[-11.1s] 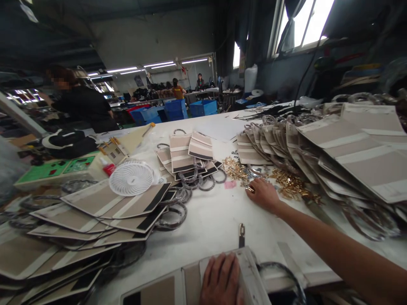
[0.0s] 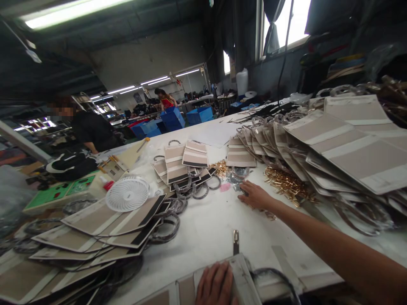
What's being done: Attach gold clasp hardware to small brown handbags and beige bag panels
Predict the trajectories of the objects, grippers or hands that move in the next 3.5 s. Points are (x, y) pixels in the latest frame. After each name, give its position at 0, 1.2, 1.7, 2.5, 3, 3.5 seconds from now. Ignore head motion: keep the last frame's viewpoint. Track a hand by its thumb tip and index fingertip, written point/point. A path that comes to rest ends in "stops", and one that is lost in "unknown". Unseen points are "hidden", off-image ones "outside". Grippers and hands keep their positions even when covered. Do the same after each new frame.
beige bag panel with black stripe and handles: (200, 290) outside outside outside outside outside
left hand: (230, 289)/(231, 270) (230, 298)/(234, 274) (229, 296)/(233, 273) (230, 297)/(234, 271) (234, 303)/(235, 274) outside/(235, 278)
right hand: (240, 196)/(240, 185) (273, 221)/(271, 223) (247, 211)/(248, 213) (283, 223)/(272, 214) (290, 231)/(282, 222) (288, 226)/(284, 221)

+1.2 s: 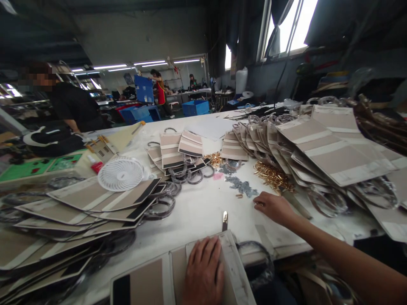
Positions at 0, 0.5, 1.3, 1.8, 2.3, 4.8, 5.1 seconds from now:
small silver backing plate: hidden hidden hidden hidden (268, 209) hidden (227, 243)
beige bag panel with black stripe and handles: (181, 278) (183, 272) (183, 279) (187, 303) outside hidden (183, 304)
right hand: (258, 204)/(256, 206) (237, 196)/(237, 198) (266, 206)/(258, 199) (271, 211)/(265, 205) (270, 209)/(267, 205) unknown

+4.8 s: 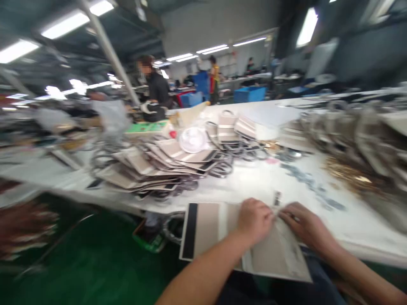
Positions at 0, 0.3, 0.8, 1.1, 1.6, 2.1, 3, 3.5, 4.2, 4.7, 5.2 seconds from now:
gray-green wrapped hand tool: (400, 212) (400, 212) (400, 212) (400, 212) (400, 212) (400, 212) (400, 212) (383, 202) (322, 198) (308, 205) (286, 196)
small silver backing plate: hidden hidden (333, 205) (340, 209) (289, 230) stops

